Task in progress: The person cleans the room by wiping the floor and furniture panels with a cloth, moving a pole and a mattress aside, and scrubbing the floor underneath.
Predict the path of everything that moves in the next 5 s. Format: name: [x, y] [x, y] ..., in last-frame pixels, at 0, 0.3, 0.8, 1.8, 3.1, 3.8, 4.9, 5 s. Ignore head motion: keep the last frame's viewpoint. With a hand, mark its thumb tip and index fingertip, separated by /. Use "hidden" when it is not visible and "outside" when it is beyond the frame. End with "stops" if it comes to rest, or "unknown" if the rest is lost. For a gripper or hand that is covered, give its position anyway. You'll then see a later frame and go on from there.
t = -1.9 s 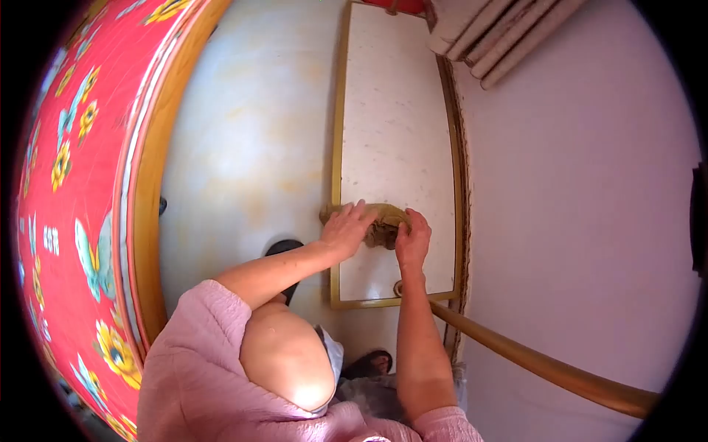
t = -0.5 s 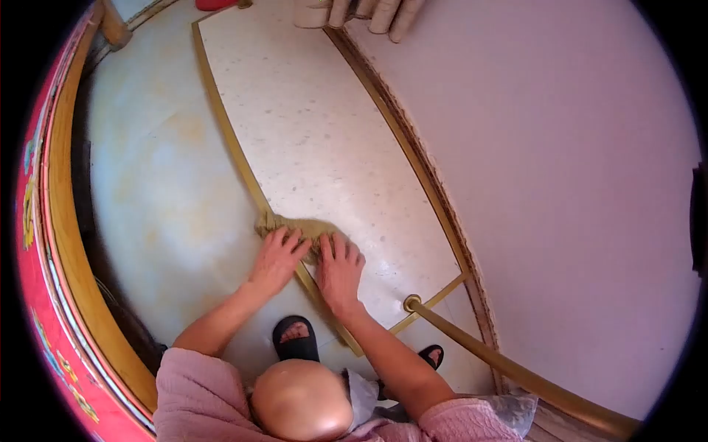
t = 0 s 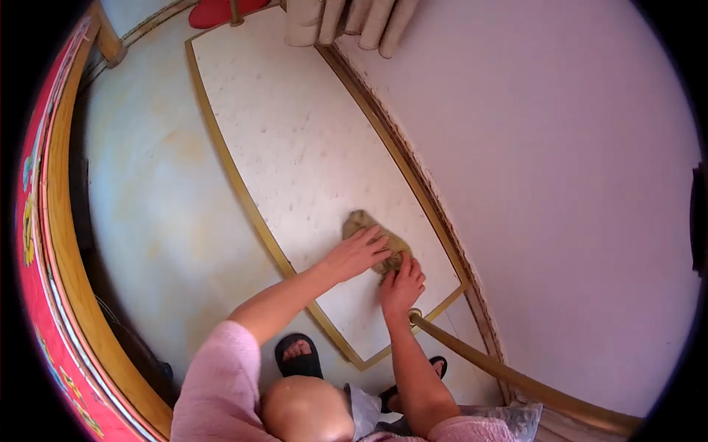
olive-brown cleaning cloth: [379, 241] [388, 196] [289, 217] [351, 138] [257, 198] [282, 320] [225, 329] [218, 323]
left hand: [370, 259]/[388, 250] [387, 208]/[400, 203] [277, 243]/[285, 222] [358, 161]/[364, 140] [255, 215]/[248, 194] [283, 332]/[283, 316] [234, 345]/[226, 334] [230, 333]/[220, 323]
right hand: [392, 272]/[407, 255] [397, 227]/[411, 209] [304, 252]/[300, 223] [367, 183]/[368, 152] [284, 230]/[264, 206] [320, 348]/[296, 330] [260, 357]/[236, 341] [253, 345]/[229, 329]

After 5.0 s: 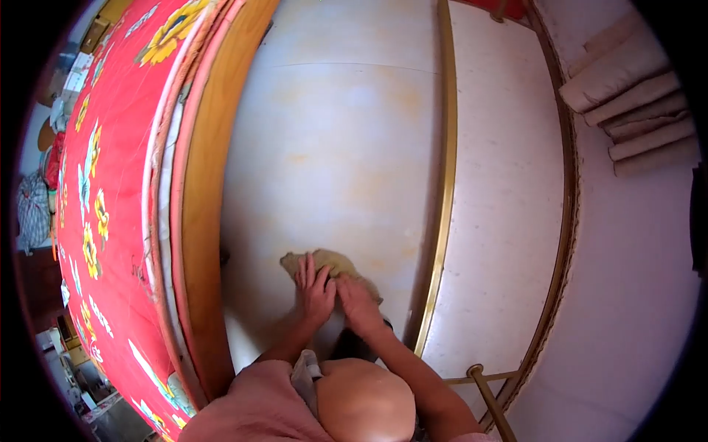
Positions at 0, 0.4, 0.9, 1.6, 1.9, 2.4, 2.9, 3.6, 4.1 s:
olive-brown cleaning cloth: [331, 267] [350, 169] [323, 246] [369, 285] [489, 260] [485, 246] stops
left hand: [331, 282]/[329, 266] [343, 169]/[339, 147] [310, 274]/[310, 264] [346, 293]/[346, 282] [460, 270]/[474, 258] [236, 356]/[207, 327] [238, 354]/[238, 315] [239, 346]/[227, 325] [215, 352]/[212, 354]
right hand: [345, 306]/[336, 280] [377, 250]/[376, 219] [360, 274]/[345, 242] [398, 302]/[398, 284] [511, 294]/[523, 276] [484, 302]/[502, 287] [481, 318]/[498, 301] [453, 387]/[466, 367] outside

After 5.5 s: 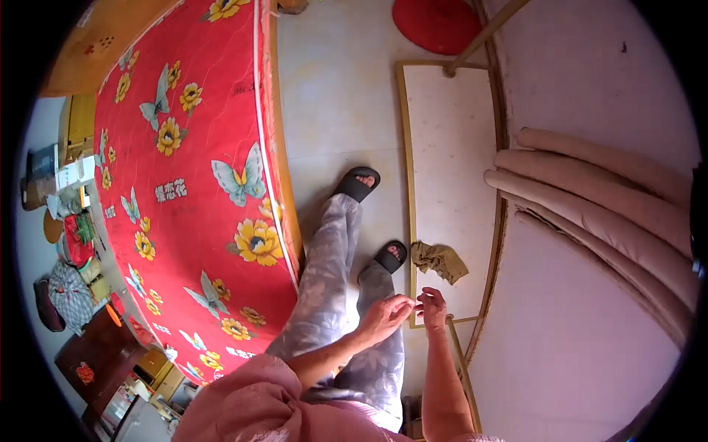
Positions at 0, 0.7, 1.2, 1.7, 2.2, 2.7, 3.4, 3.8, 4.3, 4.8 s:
olive-brown cleaning cloth: [439, 261] [439, 261] [439, 261] [439, 261] [446, 261] [433, 186] [477, 150] [434, 130] [474, 111] [493, 112]
left hand: [410, 307]/[412, 302] [374, 258]/[375, 254] [360, 266]/[366, 262] [399, 262]/[407, 259] [419, 261]/[425, 263] [416, 175]/[420, 177] [463, 142]/[474, 152] [410, 128]/[426, 130] [455, 109]/[467, 109] [476, 112]/[489, 110]
right hand: [424, 293]/[423, 288] [417, 253]/[419, 249] [362, 328]/[367, 325] [391, 295]/[403, 291] [440, 267]/[455, 263] [425, 193]/[442, 191] [471, 171]/[484, 163] [426, 151]/[440, 139] [464, 130]/[474, 123] [488, 134]/[496, 125]

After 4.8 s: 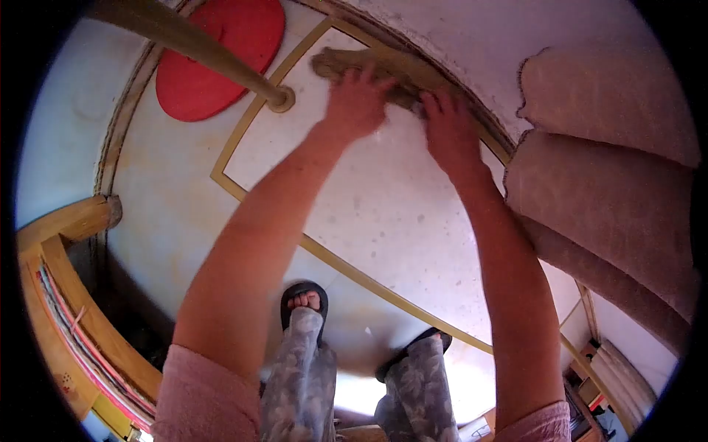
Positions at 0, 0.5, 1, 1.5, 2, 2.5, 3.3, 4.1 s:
olive-brown cleaning cloth: [398, 75] [441, 174] [366, 75] [274, 138] [255, 188] [367, 276] [242, 148] [216, 175]
left hand: [375, 106]/[389, 82] [409, 198]/[428, 182] [346, 101]/[349, 85] [260, 152]/[252, 139] [233, 208]/[229, 204] [352, 295]/[349, 291] [224, 156]/[217, 139] [216, 197]/[210, 187]
right hand: [428, 118]/[425, 92] [436, 231]/[457, 208] [382, 120]/[388, 87] [281, 204]/[279, 167] [267, 226]/[257, 208] [383, 304]/[374, 297] [258, 179]/[236, 160] [220, 199]/[204, 187]

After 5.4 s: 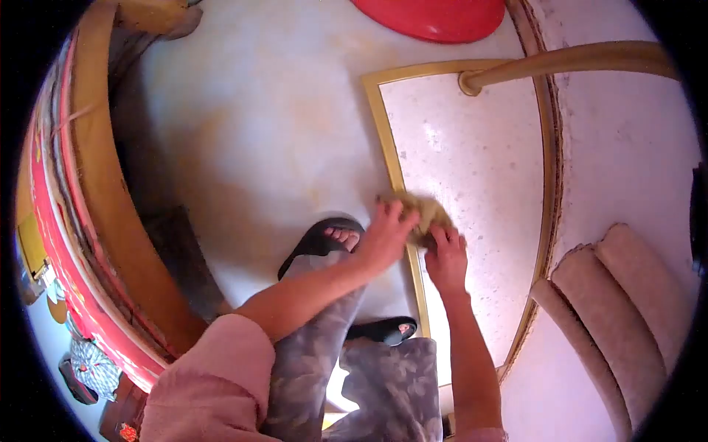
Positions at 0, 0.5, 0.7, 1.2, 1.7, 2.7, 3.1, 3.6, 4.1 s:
olive-brown cleaning cloth: [418, 214] [417, 240] [385, 250] [381, 219] [296, 123] [298, 143] [302, 143] [242, 115] [203, 137]
left hand: [398, 232]/[414, 212] [400, 255]/[414, 241] [366, 254]/[379, 247] [373, 225]/[384, 216] [292, 145]/[287, 120] [286, 165]/[290, 134] [290, 159]/[293, 143] [248, 119]/[247, 102] [218, 158]/[201, 153]
right hand: [435, 252]/[431, 228] [419, 264]/[431, 245] [379, 286]/[386, 273] [371, 248]/[395, 240] [318, 155]/[316, 128] [455, 169]/[456, 168] [451, 167]/[454, 165] [279, 148]/[262, 119] [233, 140]/[212, 129]

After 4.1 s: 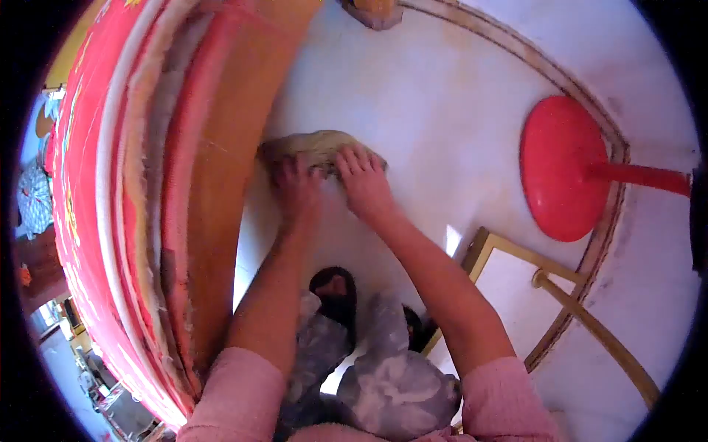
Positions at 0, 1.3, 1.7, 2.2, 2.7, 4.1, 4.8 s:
olive-brown cleaning cloth: [321, 150] [264, 207] [276, 193] [275, 197] [282, 198] [333, 166] [381, 176]
left hand: [317, 180]/[304, 159] [250, 207]/[236, 210] [267, 182]/[245, 178] [255, 179]/[241, 179] [265, 191]/[247, 189] [332, 154]/[319, 134] [401, 189]/[401, 158]
right hand: [351, 184]/[341, 157] [311, 242]/[297, 223] [324, 213]/[313, 183] [344, 215]/[336, 187] [348, 215]/[338, 183] [371, 186]/[370, 155] [415, 190]/[411, 159]

